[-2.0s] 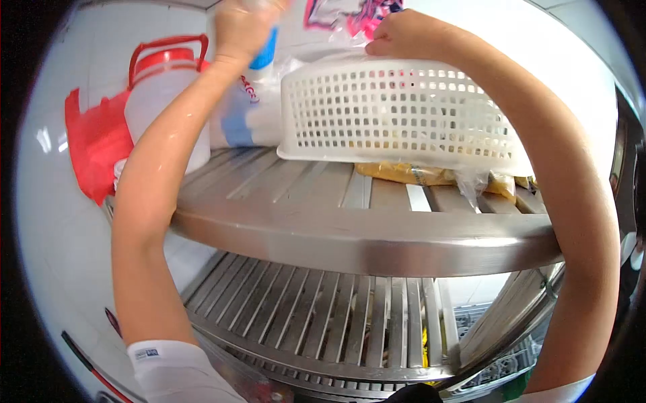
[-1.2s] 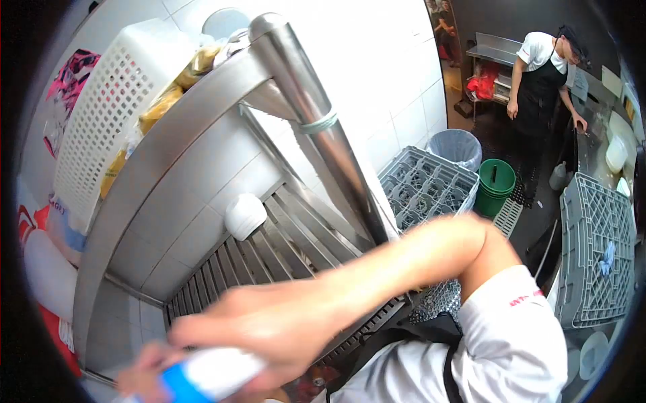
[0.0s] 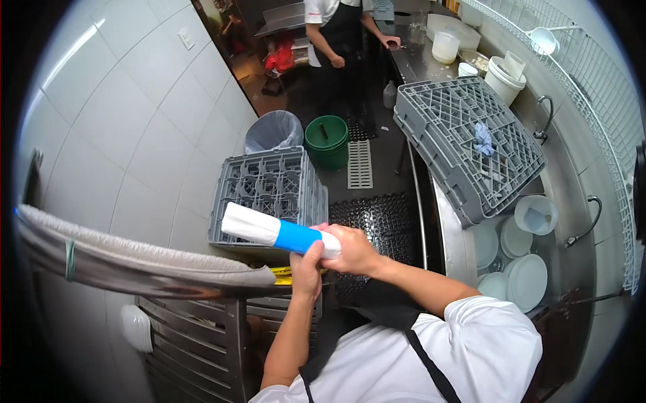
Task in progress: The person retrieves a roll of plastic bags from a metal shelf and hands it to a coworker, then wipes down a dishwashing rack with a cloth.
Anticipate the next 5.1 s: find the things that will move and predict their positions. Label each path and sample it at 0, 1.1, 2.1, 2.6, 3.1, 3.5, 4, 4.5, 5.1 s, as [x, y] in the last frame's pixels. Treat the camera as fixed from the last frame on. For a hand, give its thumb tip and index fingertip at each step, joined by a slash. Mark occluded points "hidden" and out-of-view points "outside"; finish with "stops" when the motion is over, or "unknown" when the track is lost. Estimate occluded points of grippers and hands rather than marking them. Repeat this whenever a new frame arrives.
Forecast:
roll of white plastic bags with blue label: [281, 233] [388, 71] [360, 81] hidden hidden hidden hidden [341, 27] [341, 27]
left hand: [324, 241]/[317, 226] [363, 212]/[353, 208] [343, 161]/[339, 165] [372, 210]/[367, 210] [370, 224]/[363, 219] [362, 244]/[355, 236] [371, 242]/[368, 233] [354, 230]/[350, 222] [360, 207]/[358, 203]
right hand: [321, 256]/[322, 235] [408, 215]/[413, 204] [428, 218]/[436, 212] [416, 239]/[427, 234] [453, 263]/[460, 256] [463, 263]/[469, 256] [468, 277]/[473, 271] [472, 253]/[477, 247] [462, 203]/[469, 202]

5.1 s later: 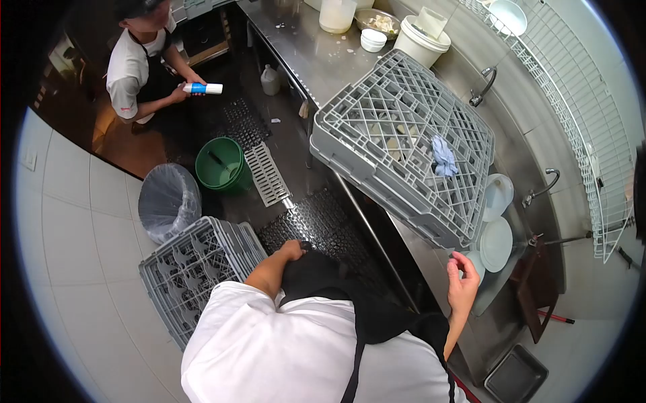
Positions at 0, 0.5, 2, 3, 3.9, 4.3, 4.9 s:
left hand: [304, 252]/[298, 246] [319, 71]/[319, 48] [437, 174]/[422, 142] [436, 174]/[421, 142] unknown
right hand: [449, 263]/[453, 254] [462, 261]/[466, 253] [480, 263]/[485, 251] [474, 262]/[477, 251] [471, 260]/[475, 248] [473, 239]/[481, 226] [457, 175]/[464, 154]

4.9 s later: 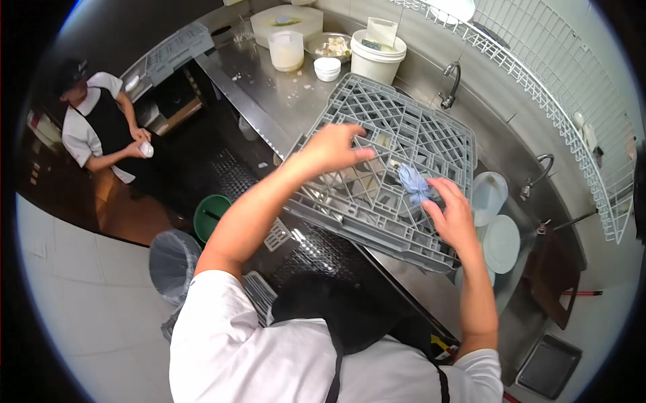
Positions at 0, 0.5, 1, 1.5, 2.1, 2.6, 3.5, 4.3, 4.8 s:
light blue cloth: [414, 183] [412, 178] [402, 100] [291, 93] [307, 104] [308, 77] [371, 127] stops
translucent plastic pitcher: [287, 51] [287, 51] [285, 54] [289, 87] [291, 86] [295, 78] [299, 86] stops
left hand: [371, 154]/[359, 132] [284, 64]/[274, 51] [287, 56]/[283, 55] [286, 101]/[284, 99] [289, 97]/[285, 97] [295, 89]/[291, 85] [365, 141]/[357, 109] unknown
right hand: [426, 207]/[430, 182] [412, 163]/[415, 161] [407, 63]/[402, 79] [297, 88]/[294, 88] [310, 114]/[311, 114] [303, 69]/[312, 71] [370, 127]/[370, 119] stops

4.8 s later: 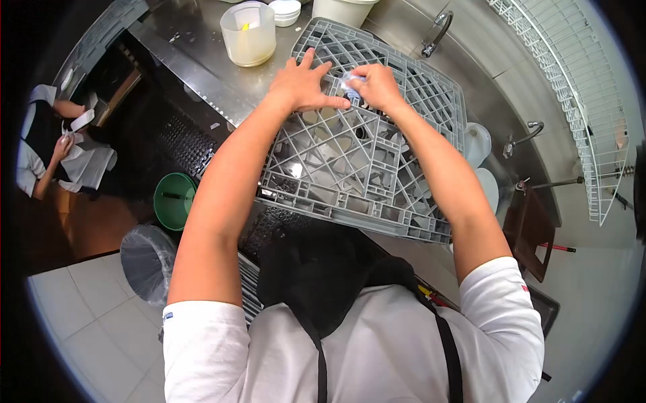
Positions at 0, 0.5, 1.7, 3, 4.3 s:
light blue cloth: [351, 85] [354, 83] [412, 128] [388, 121] [379, 119]
right hand: [349, 85]/[350, 76] [350, 85]/[352, 72] [413, 133]/[412, 123] [396, 124]/[390, 116] [389, 126]/[387, 118]

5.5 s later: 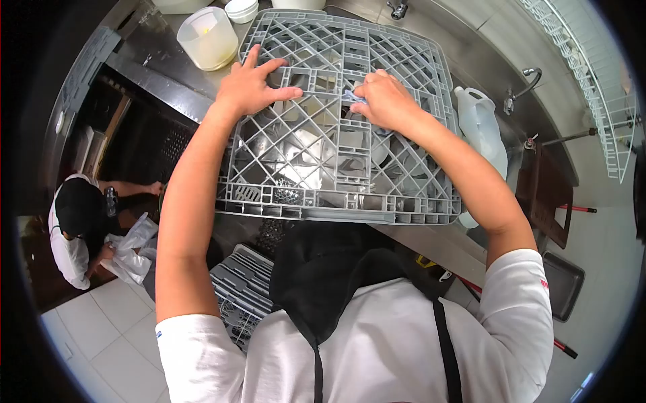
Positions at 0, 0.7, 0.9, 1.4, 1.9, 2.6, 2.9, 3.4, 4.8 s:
light blue cloth: [354, 97] [383, 112] [333, 92] [335, 122] [294, 154] [293, 163] [290, 160] [303, 164] [355, 104]
grey lattice dishwashing rack: [343, 113] [340, 116] [338, 116] [331, 125] [320, 128] [295, 148] [284, 151] [280, 163] [323, 114]
left hand: [298, 96]/[281, 60] [298, 94]/[280, 60] [297, 94]/[278, 60] [286, 99]/[278, 59] [276, 101]/[267, 64] [252, 180]/[220, 146] [251, 183]/[225, 147] [255, 187]/[230, 153] [304, 155]/[275, 99]
right hand: [353, 109]/[355, 96] [368, 92]/[370, 84] [345, 91]/[343, 77] [331, 116]/[330, 111] [306, 152]/[299, 148] [295, 161]/[290, 159] [298, 160]/[289, 159] [299, 158]/[290, 155] [352, 112]/[351, 105]

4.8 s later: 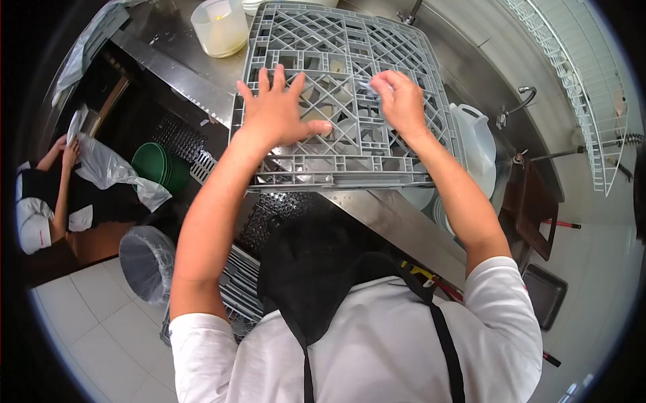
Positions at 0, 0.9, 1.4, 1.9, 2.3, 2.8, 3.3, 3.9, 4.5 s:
light blue cloth: [371, 89] [408, 87] [396, 79] [385, 48] [384, 47] [383, 49] [417, 22] [390, 49] [422, 38]
grey lattice dishwashing rack: [343, 93] [349, 110] [353, 106] [352, 109] [344, 108] [342, 106] [338, 103] stops
left hand: [320, 128]/[299, 74] [359, 76]/[336, 42] [362, 84]/[340, 44] stops
right hand: [369, 95]/[368, 90] [410, 80]/[412, 79] [391, 86]/[399, 81] [391, 50]/[395, 48] [385, 52]/[390, 48] [384, 57]/[393, 51] [409, 27]/[414, 34] [390, 53]/[391, 49] [409, 40]/[415, 39]

